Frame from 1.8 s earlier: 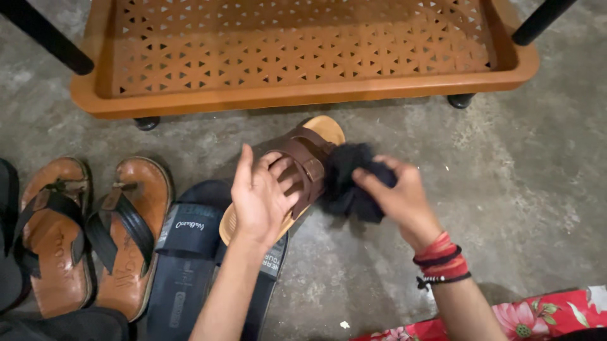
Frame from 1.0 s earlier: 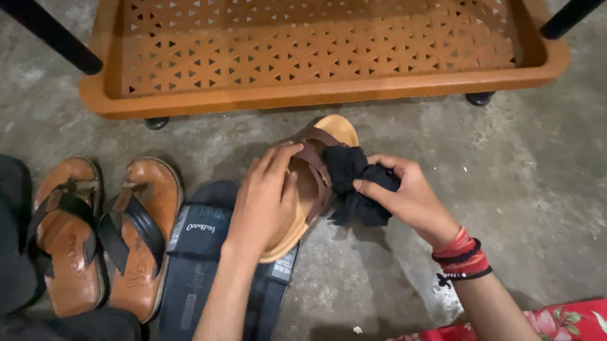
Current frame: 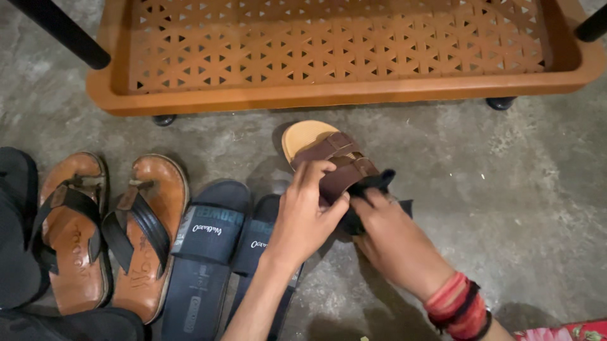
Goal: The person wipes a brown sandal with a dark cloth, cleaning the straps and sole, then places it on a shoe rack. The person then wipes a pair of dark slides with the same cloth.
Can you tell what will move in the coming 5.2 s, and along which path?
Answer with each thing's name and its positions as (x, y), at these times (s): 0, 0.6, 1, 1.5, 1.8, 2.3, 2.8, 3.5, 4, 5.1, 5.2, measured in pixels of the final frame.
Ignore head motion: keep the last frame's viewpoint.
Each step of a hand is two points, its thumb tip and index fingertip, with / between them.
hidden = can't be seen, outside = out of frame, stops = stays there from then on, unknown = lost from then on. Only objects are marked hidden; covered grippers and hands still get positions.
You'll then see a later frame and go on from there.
brown two-strap sandal with tan sole: (341, 189) (349, 193) (349, 193) (341, 189) (330, 185) (333, 187) (332, 187) (329, 187) (332, 186) (320, 204) (318, 204)
dark cloth: (372, 201) (375, 222) (377, 216) (379, 198) (363, 202) (376, 221) (384, 236) (353, 208) (384, 228) (371, 211) (361, 220)
left hand: (344, 193)/(330, 168) (345, 194)/(331, 169) (346, 202)/(334, 172) (343, 190)/(324, 167) (335, 181)/(316, 165) (333, 182)/(312, 165) (334, 183)/(314, 166) (334, 182)/(314, 170) (329, 185)/(305, 152) (329, 188)/(301, 155) (329, 188)/(302, 156)
right hand: (357, 239)/(350, 202) (377, 231)/(390, 204) (377, 215)/(392, 206) (379, 206)/(385, 178) (362, 216)/(365, 179) (389, 223)/(388, 199) (395, 239)/(394, 212) (363, 233)/(343, 178) (388, 248)/(381, 211) (368, 225)/(358, 190) (355, 232)/(346, 205)

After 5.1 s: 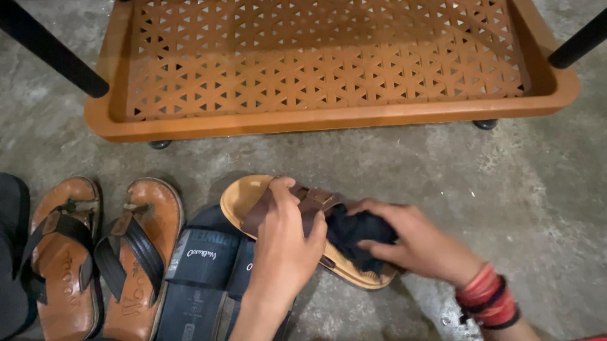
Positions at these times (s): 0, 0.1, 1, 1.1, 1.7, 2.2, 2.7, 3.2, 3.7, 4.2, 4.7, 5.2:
dark cloth: (362, 236) (353, 244) (349, 242) (367, 247) (387, 239) (367, 229) (352, 250) (371, 234) (386, 223) (342, 239) (340, 227) (337, 241)
left hand: (320, 214)/(291, 182) (320, 214)/(292, 182) (310, 209)/(284, 181) (311, 211)/(284, 181) (311, 211)/(287, 182) (310, 209)/(287, 184) (309, 209)/(286, 183) (309, 209)/(287, 184) (309, 210)/(287, 183) (309, 210)/(288, 185) (310, 213)/(292, 187) (307, 208)/(292, 185)
right hand: (359, 250)/(348, 215) (347, 258)/(337, 229) (352, 256)/(348, 228) (365, 258)/(362, 230) (375, 244)/(377, 222) (363, 241)/(361, 206) (347, 268)/(332, 234) (371, 250)/(366, 222) (388, 234)/(383, 206) (334, 252)/(332, 216) (335, 235)/(341, 207) (333, 259)/(322, 234)

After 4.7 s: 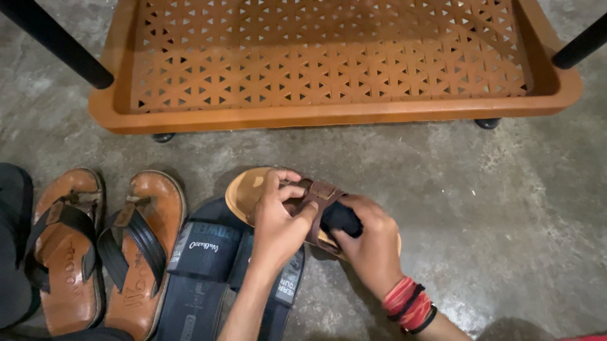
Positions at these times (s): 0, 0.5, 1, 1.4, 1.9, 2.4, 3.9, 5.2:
brown two-strap sandal with tan sole: (311, 216) (308, 216) (309, 219) (308, 219) (309, 219) (308, 219) (305, 225) (351, 264)
dark cloth: (341, 220) (338, 233) (368, 218) (353, 229) (339, 233) (338, 221) (376, 243) (397, 177)
left hand: (312, 206)/(295, 179) (310, 200)/(295, 177) (312, 199)/(298, 173) (261, 178)/(253, 170) (277, 184)/(269, 172) (277, 185)/(270, 172) (282, 185)/(270, 180) (343, 241)/(355, 231)
right hand: (337, 228)/(343, 200) (335, 251)/(324, 226) (371, 237)/(367, 205) (350, 251)/(349, 207) (347, 253)/(338, 219) (338, 240)/(342, 213) (379, 258)/(378, 242) (396, 194)/(399, 166)

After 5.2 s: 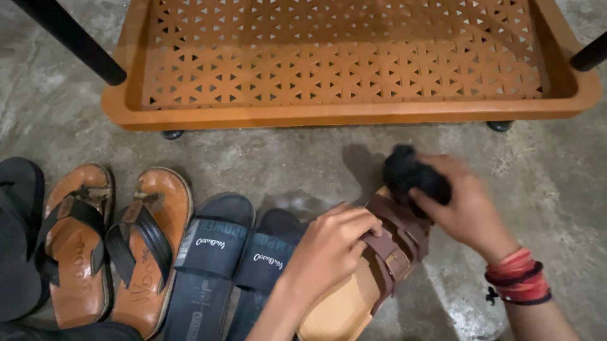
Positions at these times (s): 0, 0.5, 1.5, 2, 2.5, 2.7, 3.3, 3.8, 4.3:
brown two-strap sandal with tan sole: (368, 265) (368, 265) (359, 213) stops
dark cloth: (414, 178) (431, 216) (437, 205) (435, 204) (448, 199) (408, 196) (437, 198) (395, 206) (426, 196)
left hand: (360, 241)/(372, 231) (361, 244)/(372, 233) (390, 218)/(374, 184) (338, 187)/(371, 183) stops
right hand: (414, 196)/(417, 166) (430, 230)/(437, 224) (434, 216)/(437, 193) (436, 216)/(435, 189) (441, 211)/(441, 204) (407, 205)/(406, 175) (432, 208)/(430, 191) (391, 214)/(391, 195) (423, 198)/(425, 183)

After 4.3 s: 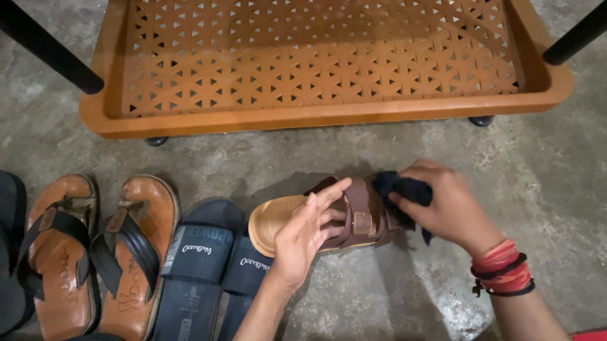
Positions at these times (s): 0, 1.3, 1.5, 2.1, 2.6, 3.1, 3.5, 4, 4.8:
brown two-strap sandal with tan sole: (334, 215) (332, 214) (332, 214) (334, 213) (334, 214) (333, 216) (329, 221) (324, 230) (348, 232)
dark cloth: (402, 195) (396, 225) (399, 222) (382, 232) (432, 219) (420, 224) (395, 198) (386, 194) (381, 204)
left hand: (310, 195)/(348, 184) (350, 231)/(351, 187) (348, 231)/(350, 187) (347, 231)/(351, 186) (350, 229)/(353, 188) (360, 234)/(352, 181) (354, 233)/(333, 176) (347, 246)/(328, 179) (357, 253)/(361, 230)
right hand: (399, 197)/(401, 182) (399, 234)/(394, 218) (391, 236)/(391, 221) (369, 241)/(379, 228) (412, 218)/(418, 211) (409, 226)/(410, 202) (389, 211)/(395, 181) (379, 198)/(384, 173) (372, 207)/(375, 186)

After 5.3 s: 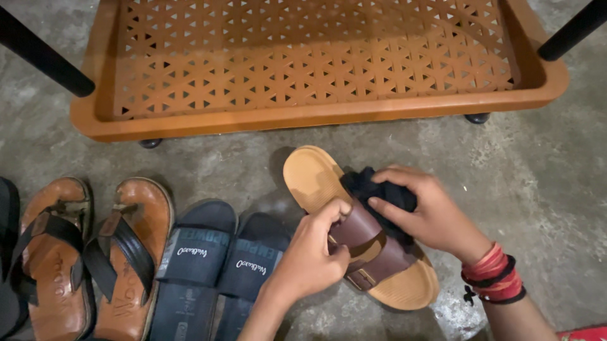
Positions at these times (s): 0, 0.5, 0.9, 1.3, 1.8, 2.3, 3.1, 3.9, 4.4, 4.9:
brown two-strap sandal with tan sole: (358, 232) (363, 233) (337, 210) (299, 213) (303, 221) (302, 226) (305, 224) (343, 235) (337, 213) (332, 217)
dark cloth: (379, 199) (416, 223) (418, 205) (391, 247) (348, 214) (381, 200) (407, 178) (413, 174) (344, 226) (366, 207)
left hand: (343, 247)/(349, 221) (363, 228)/(355, 215) (353, 217)/(341, 219) (319, 194)/(320, 201) (317, 199)/(323, 213) (315, 196)/(320, 205) (325, 240)/(315, 235) (322, 199)/(340, 196) (305, 195)/(317, 195) (304, 201)/(318, 191)
right hand: (374, 205)/(376, 185) (400, 233)/(402, 213) (406, 213)/(410, 197) (377, 252)/(376, 234) (342, 236)/(349, 212) (375, 206)/(382, 182) (427, 159)/(421, 141) (415, 194)/(414, 160) (352, 253)/(354, 225) (376, 217)/(384, 188)

